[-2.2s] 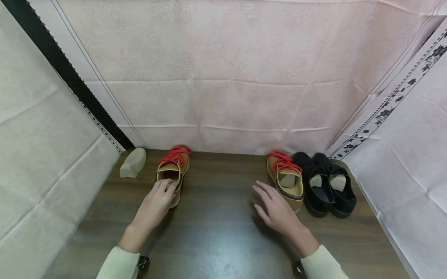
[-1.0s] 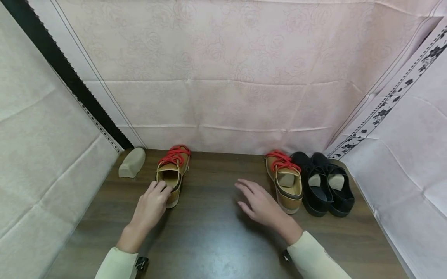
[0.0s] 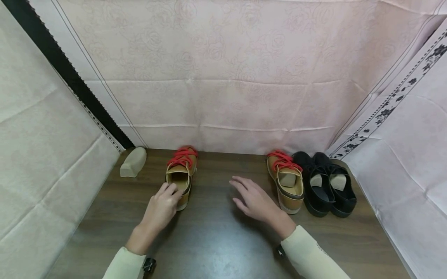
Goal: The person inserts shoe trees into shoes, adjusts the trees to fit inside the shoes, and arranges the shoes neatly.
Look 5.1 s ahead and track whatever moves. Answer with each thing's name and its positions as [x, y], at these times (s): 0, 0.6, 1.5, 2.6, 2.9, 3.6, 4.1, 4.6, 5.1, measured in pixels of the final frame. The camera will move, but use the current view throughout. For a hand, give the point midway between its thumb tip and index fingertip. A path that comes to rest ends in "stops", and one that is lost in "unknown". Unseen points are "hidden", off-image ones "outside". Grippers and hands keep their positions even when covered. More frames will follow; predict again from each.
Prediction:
tan shoe with red laces: [182, 174] [192, 176] [208, 179] [229, 182] [233, 184] [238, 187] [238, 190] [238, 193] [238, 194]
left hand: [178, 195] [188, 195] [208, 199] [231, 206] [236, 208] [244, 212] [244, 216] stops
right hand: [230, 190] [232, 189] [235, 187] [237, 183] [239, 183] [245, 187] [246, 191] stops

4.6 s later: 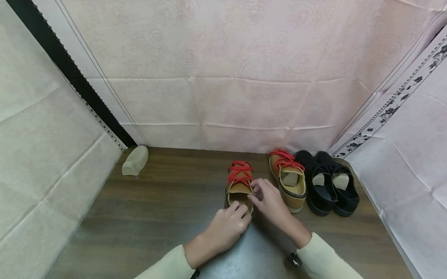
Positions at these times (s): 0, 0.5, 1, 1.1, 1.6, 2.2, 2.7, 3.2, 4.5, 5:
left hand: [245, 217] [243, 217] [217, 197] [211, 194] [187, 183] [167, 173] [149, 164] [139, 160] [131, 164] [131, 164]

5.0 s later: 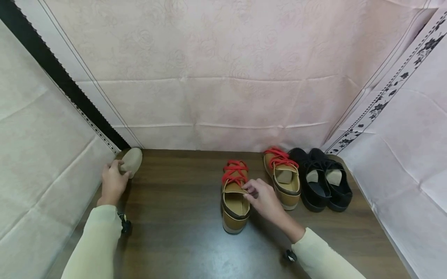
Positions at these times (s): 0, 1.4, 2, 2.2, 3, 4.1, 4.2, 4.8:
beige shoe tree: [131, 162] [134, 163] [141, 161] [145, 160] [158, 161] [185, 164] [187, 165] [199, 175]
left hand: [125, 167] [127, 168] [133, 165] [136, 164] [147, 165] [171, 168] [173, 170] [183, 177]

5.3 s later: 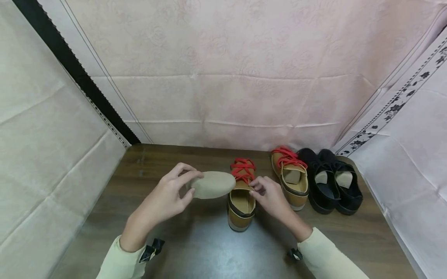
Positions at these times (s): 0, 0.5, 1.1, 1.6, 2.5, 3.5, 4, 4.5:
beige shoe tree: [212, 184] [221, 196] [229, 199] [233, 200] [243, 201] stops
left hand: [198, 183] [208, 192] [220, 196] [228, 198] [241, 201] [245, 198] stops

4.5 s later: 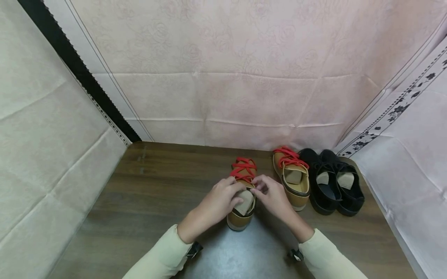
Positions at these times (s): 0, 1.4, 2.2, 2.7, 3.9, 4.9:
left hand: [244, 197] [243, 192] [242, 193] [243, 191] [245, 189] [244, 188]

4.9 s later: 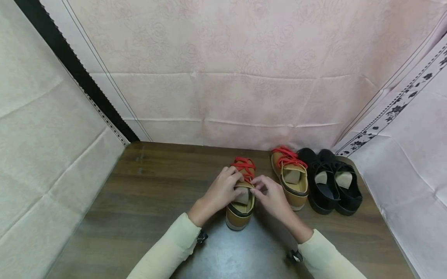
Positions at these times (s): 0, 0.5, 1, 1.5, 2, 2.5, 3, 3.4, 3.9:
left hand: [243, 187] [242, 187] [240, 185] [240, 185] [241, 186] [232, 182] [225, 180] [220, 183] [214, 186]
right hand: [250, 187] [250, 187] [250, 187] [250, 187] [250, 187] [246, 198] [236, 213] [235, 216] [242, 208]

